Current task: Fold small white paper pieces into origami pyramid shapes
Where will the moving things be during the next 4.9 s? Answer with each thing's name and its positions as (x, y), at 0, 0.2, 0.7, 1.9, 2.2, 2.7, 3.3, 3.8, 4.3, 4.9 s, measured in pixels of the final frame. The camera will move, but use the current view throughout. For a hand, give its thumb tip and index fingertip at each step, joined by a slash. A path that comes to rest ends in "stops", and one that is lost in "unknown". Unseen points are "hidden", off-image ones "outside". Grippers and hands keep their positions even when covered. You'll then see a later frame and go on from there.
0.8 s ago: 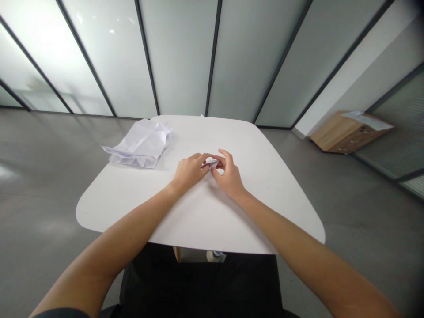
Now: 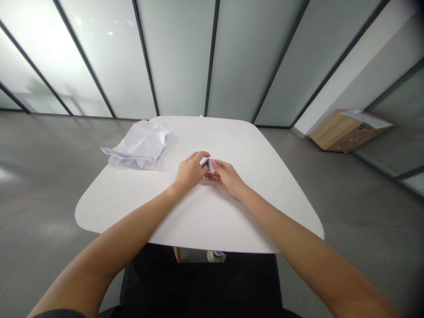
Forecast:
left hand: (204, 165)/(210, 156) (206, 168)/(212, 159) (209, 166)/(214, 155) (209, 161)/(207, 159) (207, 157)/(203, 149) (204, 161)/(208, 157) (206, 163)/(211, 153) (198, 164)/(210, 153) (209, 162)/(210, 150) (208, 160)/(211, 157)
right hand: (211, 160)/(207, 164) (208, 164)/(204, 167) (211, 168)/(214, 162) (218, 158)/(217, 162) (216, 159)/(220, 160) (212, 162)/(214, 167) (209, 162)/(205, 169) (215, 163)/(210, 159) (216, 169)/(213, 158) (220, 157)/(217, 156)

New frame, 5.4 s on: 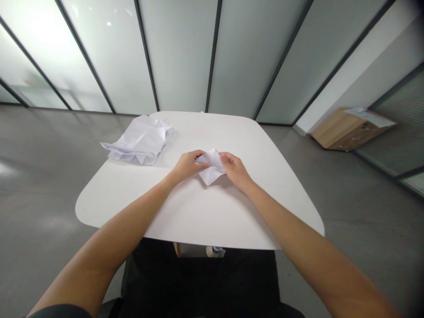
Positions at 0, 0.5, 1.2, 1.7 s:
small white folded origami paper: (211, 166) (215, 163) (219, 154) (213, 158)
right hand: (219, 155)/(214, 157) (220, 157)/(220, 160) (225, 151)/(226, 153) (218, 155)/(214, 158)

